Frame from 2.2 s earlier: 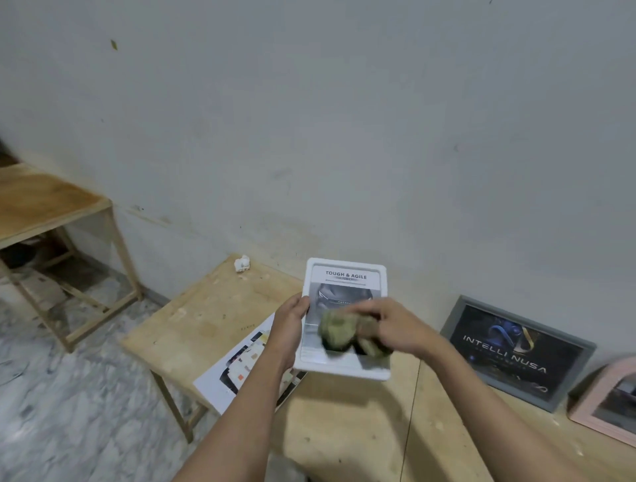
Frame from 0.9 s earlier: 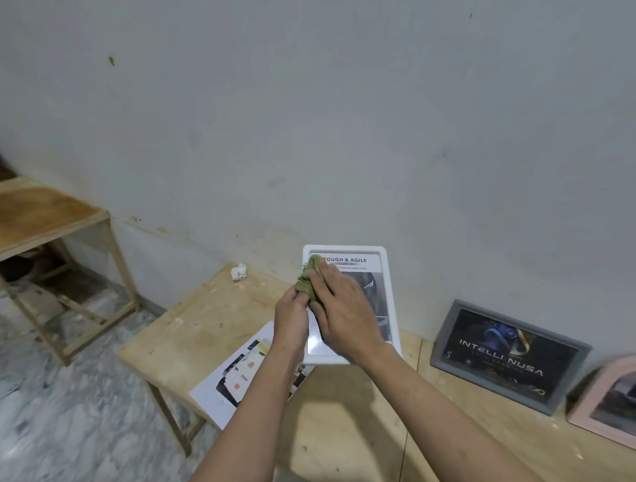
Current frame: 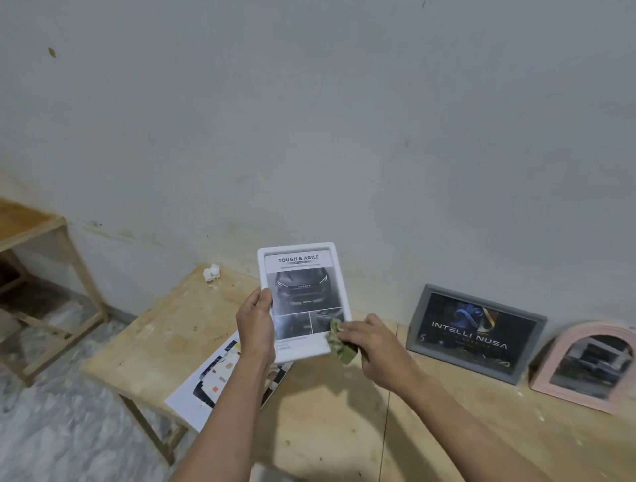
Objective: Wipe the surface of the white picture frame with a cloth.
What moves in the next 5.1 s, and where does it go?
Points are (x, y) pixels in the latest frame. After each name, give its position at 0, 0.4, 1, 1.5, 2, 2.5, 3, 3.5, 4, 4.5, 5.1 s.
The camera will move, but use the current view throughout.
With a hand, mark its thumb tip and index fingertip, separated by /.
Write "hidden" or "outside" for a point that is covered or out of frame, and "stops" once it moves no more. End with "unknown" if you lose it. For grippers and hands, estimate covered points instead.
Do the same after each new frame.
white picture frame: (303, 301) (350, 303) (335, 290) (342, 283) (358, 292) (332, 284) (324, 276) (323, 290) (317, 291) (347, 302) (356, 310)
green cloth: (341, 341) (336, 247) (323, 271) (306, 275) (367, 229) (309, 334) (345, 255) (317, 338) (305, 326) (316, 273) (350, 276)
left hand: (271, 292)/(278, 286) (311, 284)/(316, 281) (297, 270)/(302, 271) (303, 273)/(314, 267) (320, 266)/(328, 268) (291, 274)/(302, 272) (287, 262)/(284, 261) (287, 275)/(286, 271) (280, 278)/(285, 278) (311, 290)/(322, 288) (324, 297)/(333, 305)
right hand: (359, 348)/(335, 336) (353, 261)/(337, 234) (344, 267)/(329, 253) (309, 283)/(304, 255) (376, 237)/(366, 220) (319, 334)/(307, 331) (349, 271)/(340, 261) (314, 317)/(299, 310) (310, 337)/(288, 330) (319, 288)/(306, 276) (350, 280)/(358, 257)

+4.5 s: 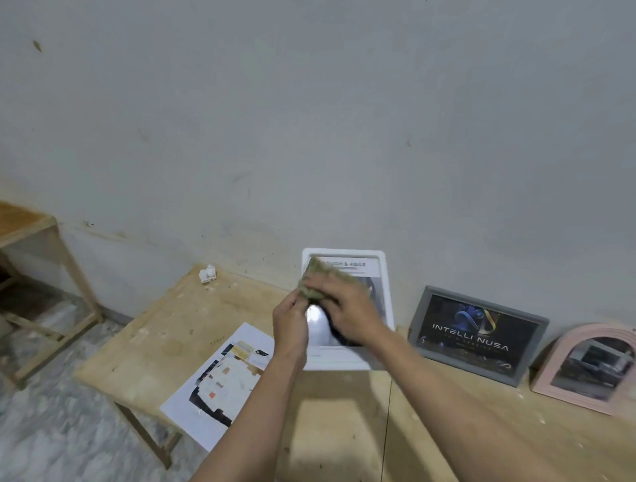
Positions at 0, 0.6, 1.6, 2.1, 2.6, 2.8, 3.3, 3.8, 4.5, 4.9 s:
white picture frame: (347, 308) (358, 314) (356, 303) (346, 315) (373, 325) (408, 345) (606, 408) outside outside outside
green cloth: (315, 278) (350, 280) (380, 307) (369, 322) (379, 326) stops
left hand: (310, 296)/(321, 294) (323, 302)/(332, 311) (321, 306)/(330, 310) (313, 314)/(315, 320) (334, 324)/(346, 330) (366, 337)/(380, 344) (541, 376)/(545, 386) outside outside outside
right hand: (318, 294)/(305, 282) (350, 285)/(358, 260) (387, 302)/(378, 300) (378, 342)/(363, 325) (390, 328)/(388, 331) (430, 348)/(423, 347) outside/(633, 422) outside outside outside

